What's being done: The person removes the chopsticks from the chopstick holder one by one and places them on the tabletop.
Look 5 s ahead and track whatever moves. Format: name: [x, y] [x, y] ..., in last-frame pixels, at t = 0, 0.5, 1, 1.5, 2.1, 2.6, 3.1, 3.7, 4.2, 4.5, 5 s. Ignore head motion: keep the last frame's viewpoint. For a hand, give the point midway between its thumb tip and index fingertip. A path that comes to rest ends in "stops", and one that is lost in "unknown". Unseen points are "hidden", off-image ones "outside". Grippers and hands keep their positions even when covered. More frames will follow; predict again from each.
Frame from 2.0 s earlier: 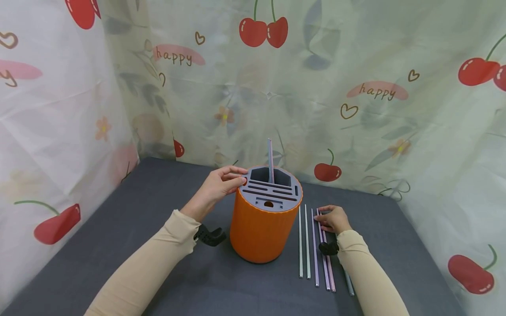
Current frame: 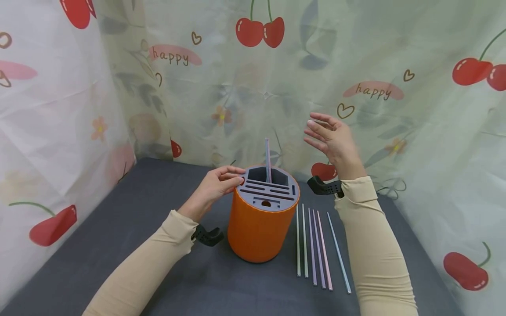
pink chopstick: [269, 163] [269, 163] [269, 165] [275, 164] [345, 136] [336, 208] [333, 243] [330, 248] stops
right hand: [306, 121] [274, 140] [268, 150] [274, 144] [362, 102] [337, 171] [326, 207] [321, 215] stops

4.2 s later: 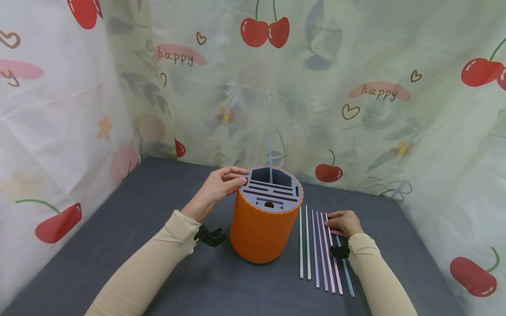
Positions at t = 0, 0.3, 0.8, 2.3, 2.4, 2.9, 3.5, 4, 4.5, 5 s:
light blue chopstick: [270, 164] [270, 164] [270, 164] [270, 164] [270, 164] [271, 163] [271, 166] [310, 139] [354, 166] [350, 226]
right hand: [324, 218] [324, 218] [324, 218] [283, 129] [278, 131] [270, 148] [269, 150] [327, 106] [365, 128] [340, 187]

